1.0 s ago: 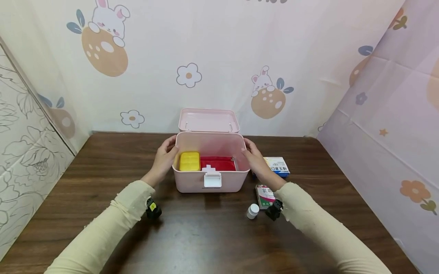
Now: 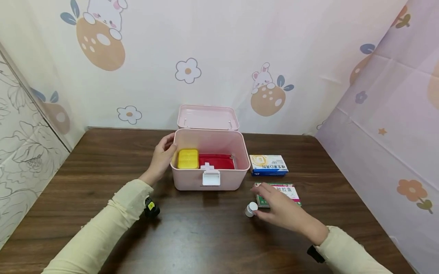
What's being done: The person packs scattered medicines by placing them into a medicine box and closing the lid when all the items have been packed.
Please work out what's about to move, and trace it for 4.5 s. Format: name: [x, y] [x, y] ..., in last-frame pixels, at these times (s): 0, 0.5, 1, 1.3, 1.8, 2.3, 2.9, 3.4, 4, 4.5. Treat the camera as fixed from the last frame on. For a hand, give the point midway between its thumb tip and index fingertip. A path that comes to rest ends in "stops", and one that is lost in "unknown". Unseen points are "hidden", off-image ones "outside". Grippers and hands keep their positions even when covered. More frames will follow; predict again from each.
small white pill bottle: [251, 209] [251, 209] [247, 205] [245, 197] [238, 170] [218, 142] [192, 131] [182, 139] [181, 147] [182, 149]
right hand: [259, 203] [257, 210] [253, 206] [250, 198] [243, 171] [223, 142] [196, 129] [187, 136] [187, 147] [184, 147]

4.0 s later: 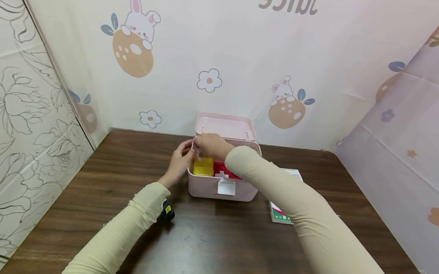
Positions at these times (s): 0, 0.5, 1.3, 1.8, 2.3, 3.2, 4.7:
white, green and magenta medicine carton: [279, 214] [279, 214] [279, 214] [279, 214] [279, 214] [296, 213] [297, 163]
right hand: [204, 154] [202, 153] [221, 137] [257, 151] [290, 181] [297, 212] [291, 158]

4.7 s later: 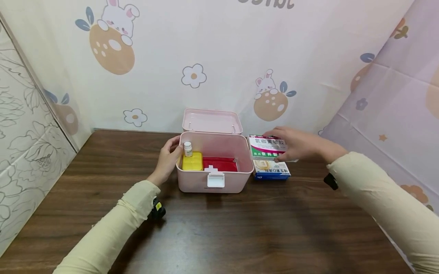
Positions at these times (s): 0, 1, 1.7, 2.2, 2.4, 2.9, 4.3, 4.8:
white, green and magenta medicine carton: [272, 148] [226, 136] [223, 150] [222, 157] [222, 159] stops
right hand: [276, 149] [230, 138] [224, 150] [225, 159] [224, 160] [224, 162] [228, 151] [250, 137]

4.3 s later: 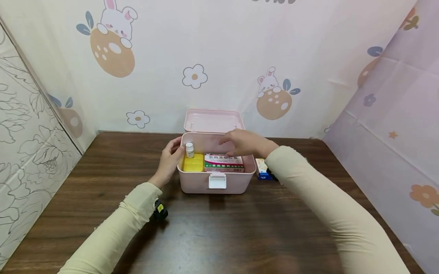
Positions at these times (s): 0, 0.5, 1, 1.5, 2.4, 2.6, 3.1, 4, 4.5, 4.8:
blue and white vitamin D carton: [264, 170] [264, 170] [264, 170] [264, 170] [276, 163] [277, 159] [278, 145] [244, 134] [224, 141] [222, 144]
right hand: [230, 152] [251, 137] [273, 145] [280, 163] [281, 163] [283, 158] [285, 146] [250, 133] [229, 140] [226, 144]

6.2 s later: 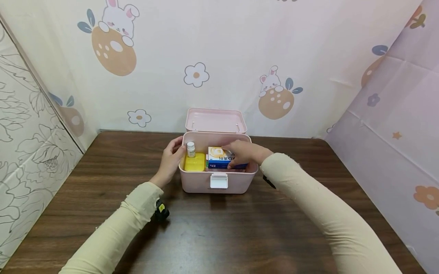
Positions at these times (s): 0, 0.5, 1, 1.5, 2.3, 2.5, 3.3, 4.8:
pink medicine box lid: [216, 121] [216, 121] [216, 121] [216, 121] [216, 121] [216, 121] [216, 120] [219, 105]
left hand: [190, 141] [190, 141] [190, 142] [191, 142] [182, 123] [185, 125] [192, 125] [191, 113]
right hand: [230, 159] [232, 160] [231, 160] [245, 139] [255, 118] [252, 122] [252, 124] [258, 114]

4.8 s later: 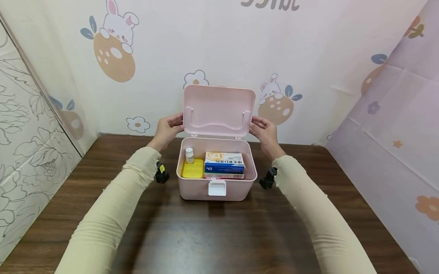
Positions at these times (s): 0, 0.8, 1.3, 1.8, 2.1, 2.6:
pink medicine box lid: [218, 111] [219, 114] [220, 119] [220, 127] [220, 136] [219, 149]
left hand: [190, 119] [187, 114] [187, 113] [187, 122] [185, 132] [185, 144]
right hand: [257, 120] [263, 116] [264, 120] [264, 129] [266, 138] [265, 149]

